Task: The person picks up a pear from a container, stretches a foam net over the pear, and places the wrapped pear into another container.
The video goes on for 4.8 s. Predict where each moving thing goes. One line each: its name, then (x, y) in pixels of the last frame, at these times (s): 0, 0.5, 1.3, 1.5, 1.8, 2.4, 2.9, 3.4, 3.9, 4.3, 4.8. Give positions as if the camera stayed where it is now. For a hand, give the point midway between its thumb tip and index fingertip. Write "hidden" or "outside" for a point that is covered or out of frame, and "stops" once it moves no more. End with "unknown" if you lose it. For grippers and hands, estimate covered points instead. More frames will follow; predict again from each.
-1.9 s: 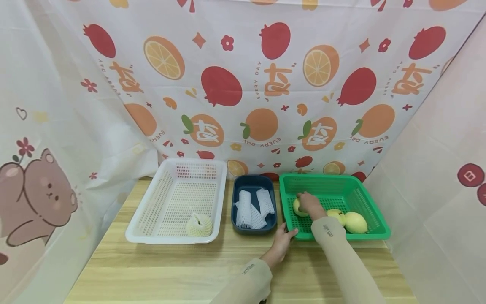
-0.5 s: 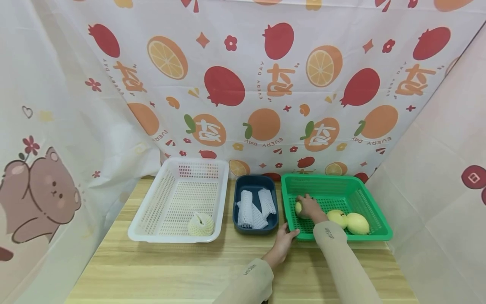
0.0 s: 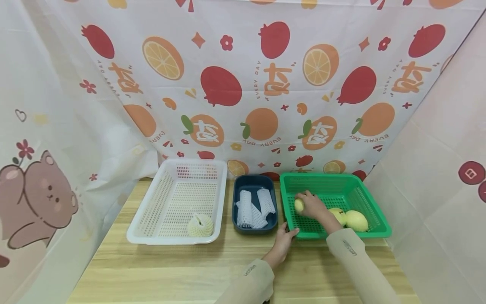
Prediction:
yellow pear: (303, 205) (299, 207) (271, 232) (265, 239) (260, 247) (256, 244) (254, 249) (254, 256) (255, 260) stops
left hand: (284, 226) (278, 226) (255, 229) (252, 235) (248, 246) (242, 244) (241, 249) (242, 258) (240, 262) (241, 262) (240, 257)
right hand: (285, 206) (280, 209) (253, 236) (247, 244) (241, 252) (245, 238) (244, 248) (242, 257) stops

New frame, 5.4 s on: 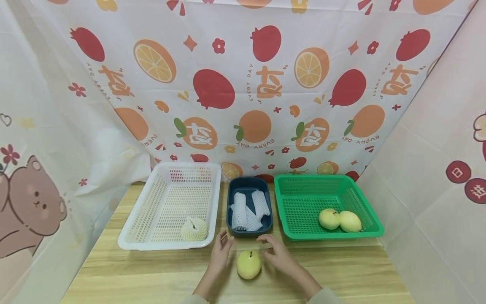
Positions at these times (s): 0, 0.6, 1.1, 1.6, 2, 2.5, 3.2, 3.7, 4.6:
white foam net sleeve: (239, 211) (239, 211) (239, 211) (239, 210) (241, 209) (248, 209) (247, 219) (245, 228) (252, 234)
left hand: (215, 235) (219, 226) (219, 226) (219, 227) (219, 227) (218, 228) (227, 233) (237, 242) (233, 242)
right hand: (248, 248) (238, 231) (229, 219) (229, 219) (235, 216) (242, 221) (245, 228) (242, 233) (242, 232)

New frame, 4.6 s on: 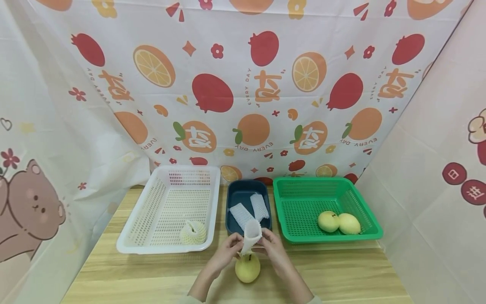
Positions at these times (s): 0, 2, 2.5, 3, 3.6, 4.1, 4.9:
white foam net sleeve: (251, 236) (258, 239) (250, 252) (248, 264) (248, 266) stops
left hand: (232, 245) (232, 235) (227, 240) (225, 253) (223, 257) (222, 258) (232, 268)

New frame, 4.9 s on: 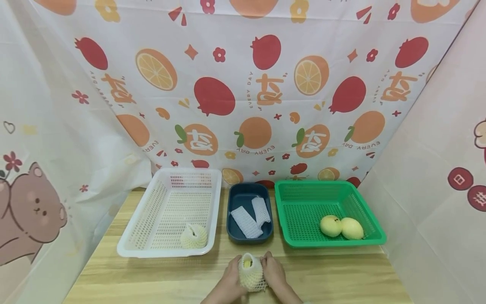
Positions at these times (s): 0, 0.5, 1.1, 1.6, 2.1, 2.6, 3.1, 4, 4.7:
yellow pear: (251, 274) (251, 273) (251, 270) (249, 253) (243, 233) (249, 230) (252, 229) (254, 228) (250, 232)
white foam net sleeve: (251, 273) (252, 271) (252, 270) (249, 253) (243, 233) (249, 231) (252, 230) (254, 228) (251, 233)
left hand: (233, 273) (239, 273) (238, 272) (234, 254) (225, 228) (230, 228) (231, 230) (239, 237) (236, 234)
right hand: (249, 262) (250, 262) (248, 263) (249, 251) (244, 236) (247, 236) (250, 236) (251, 234) (249, 230)

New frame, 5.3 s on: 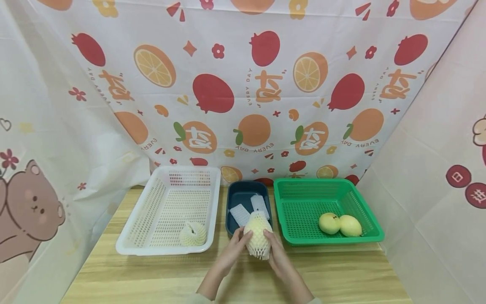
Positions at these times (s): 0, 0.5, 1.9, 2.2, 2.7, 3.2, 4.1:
left hand: (236, 230) (236, 229) (239, 234) (237, 233) (238, 236) (242, 239) (238, 237)

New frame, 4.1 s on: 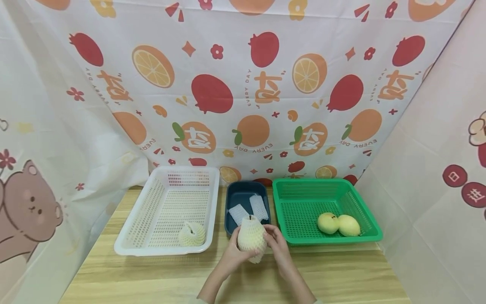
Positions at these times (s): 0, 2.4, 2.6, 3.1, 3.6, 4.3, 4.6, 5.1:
yellow pear: (252, 238) (185, 230) (165, 225) (159, 223) (164, 228) (166, 233) stops
white foam net sleeve: (252, 238) (185, 230) (165, 225) (159, 222) (164, 227) (166, 232) stops
left hand: (237, 237) (165, 225) (150, 219) (141, 223) (149, 223) (151, 228) (150, 229) (153, 225)
right hand: (252, 230) (193, 242) stops

